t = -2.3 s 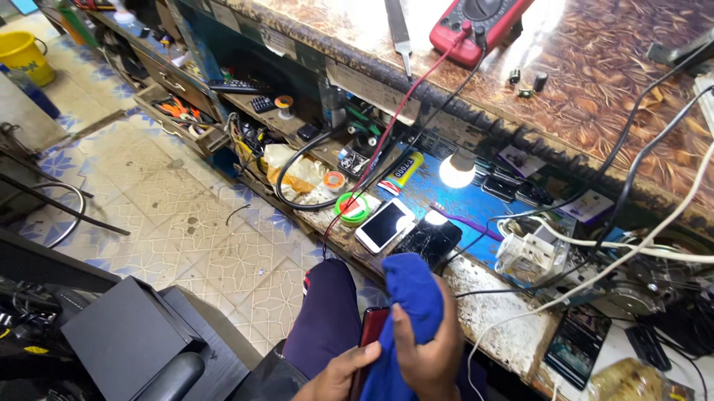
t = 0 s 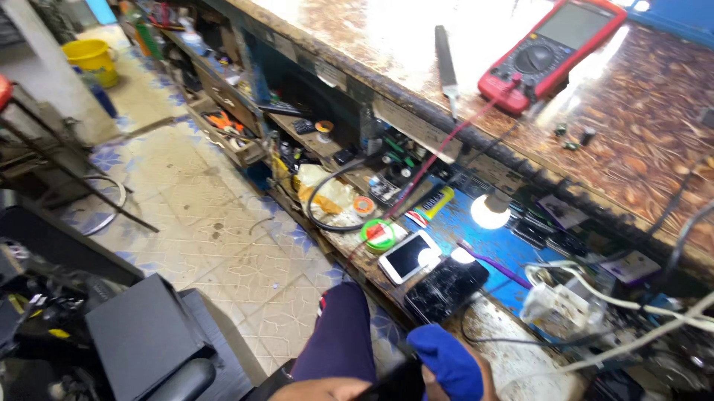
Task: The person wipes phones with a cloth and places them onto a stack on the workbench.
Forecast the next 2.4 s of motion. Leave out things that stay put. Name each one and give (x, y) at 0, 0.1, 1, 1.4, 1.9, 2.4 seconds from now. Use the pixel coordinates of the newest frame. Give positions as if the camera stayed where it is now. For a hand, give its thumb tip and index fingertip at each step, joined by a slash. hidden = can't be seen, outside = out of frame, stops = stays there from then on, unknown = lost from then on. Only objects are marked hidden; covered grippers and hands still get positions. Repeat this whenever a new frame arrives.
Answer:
blue cloth: (447, 360) (448, 365) (436, 400) (450, 397) (448, 387) (481, 375)
black smartphone with dark red back: hidden (392, 381) (454, 260) (466, 256) (455, 263) (462, 269)
right hand: (430, 361)/(415, 332) (423, 367)/(452, 342) (444, 388)/(469, 370) (395, 392)/(460, 342) (442, 379)/(448, 348) (469, 373)/(482, 352)

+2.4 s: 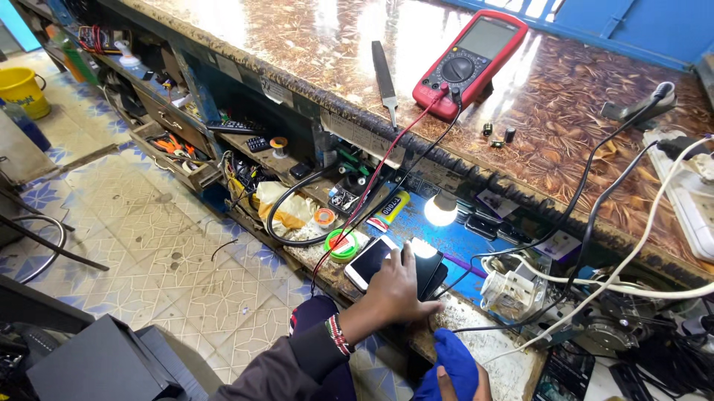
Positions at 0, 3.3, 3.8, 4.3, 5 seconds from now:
black keypad phone: hidden outside (359, 24) (339, 257) (360, 281)
left hand: (444, 308)/(405, 242) (347, 16)/outside (362, 29)/(354, 34) (343, 269)/(340, 270) (353, 298)/(353, 276)

